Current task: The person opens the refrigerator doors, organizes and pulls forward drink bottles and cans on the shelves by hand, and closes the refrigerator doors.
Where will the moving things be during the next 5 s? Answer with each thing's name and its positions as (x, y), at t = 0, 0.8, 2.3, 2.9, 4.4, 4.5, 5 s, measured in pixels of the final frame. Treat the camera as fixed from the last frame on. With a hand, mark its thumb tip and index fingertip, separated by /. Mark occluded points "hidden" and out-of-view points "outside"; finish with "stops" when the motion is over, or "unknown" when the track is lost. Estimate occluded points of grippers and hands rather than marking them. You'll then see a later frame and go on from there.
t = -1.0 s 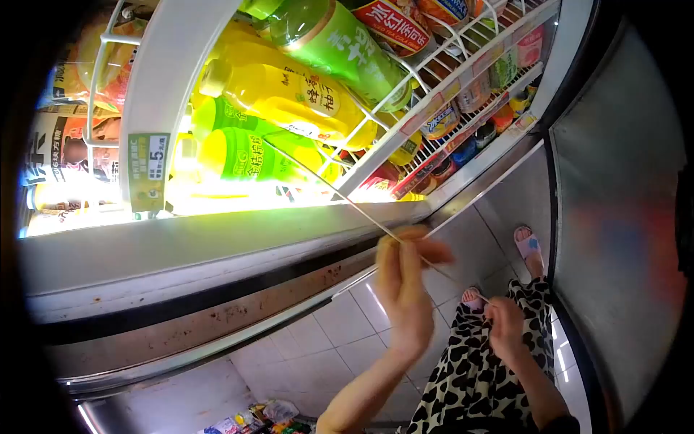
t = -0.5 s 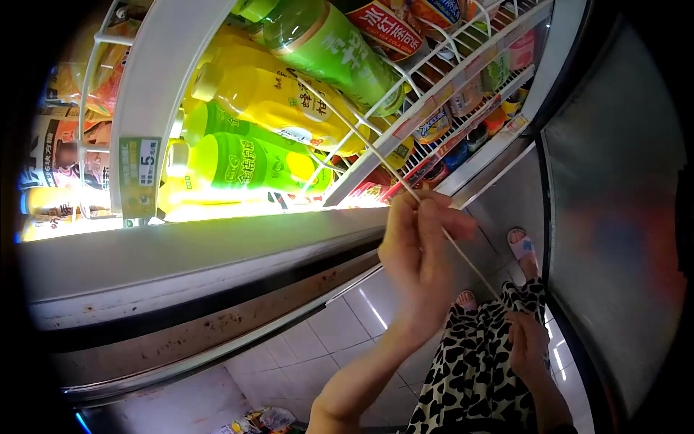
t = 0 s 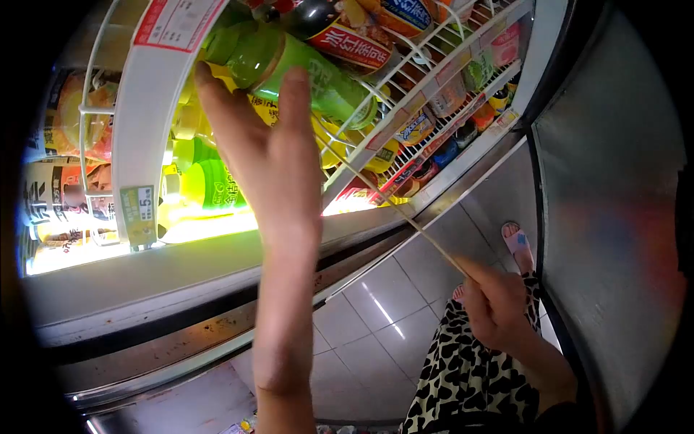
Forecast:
thin metal wire hook: (396, 208) (307, 119) hidden hidden (345, 149) (351, 163) (406, 259)
green plum tea bottle: (304, 76) (290, 67) (275, 52) (277, 56) (302, 78) (304, 79) (306, 86)
left hand: (298, 70)/(231, 48) (231, 30)/(237, 21) (238, 17)/(222, 16) (243, 19)/(204, 19) (261, 32)/(245, 27) (258, 31)/(245, 27) (388, 208)/(318, 179)
right hand: (468, 285)/(457, 252) (329, 163)/(324, 134) (259, 88)/(253, 90) (305, 134)/(301, 130) (374, 181)/(366, 172) (406, 217)/(398, 212) (496, 314)/(494, 311)

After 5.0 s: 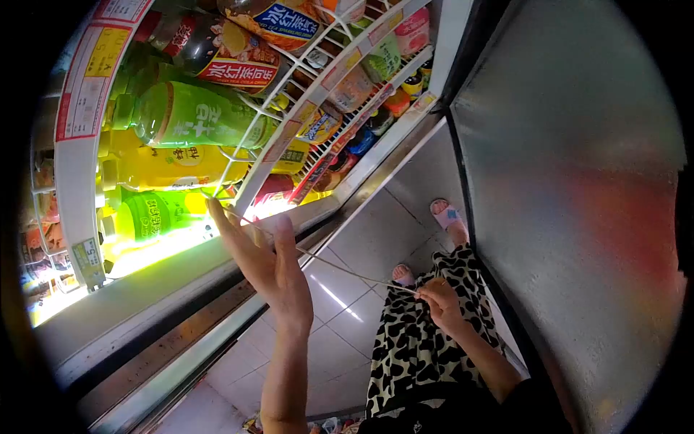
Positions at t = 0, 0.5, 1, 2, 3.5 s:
thin metal wire hook: (314, 257) (334, 351) outside outside (248, 415)
fogged glass refrigerator door: (575, 201) (575, 201) hidden outside outside
left hand: (276, 219)/(216, 202) (253, 374)/(250, 336) outside/(276, 433) outside unknown
right hand: (424, 292)/(420, 290) (440, 331)/(432, 329) (482, 420)/(479, 416) outside (256, 419)/(259, 417)

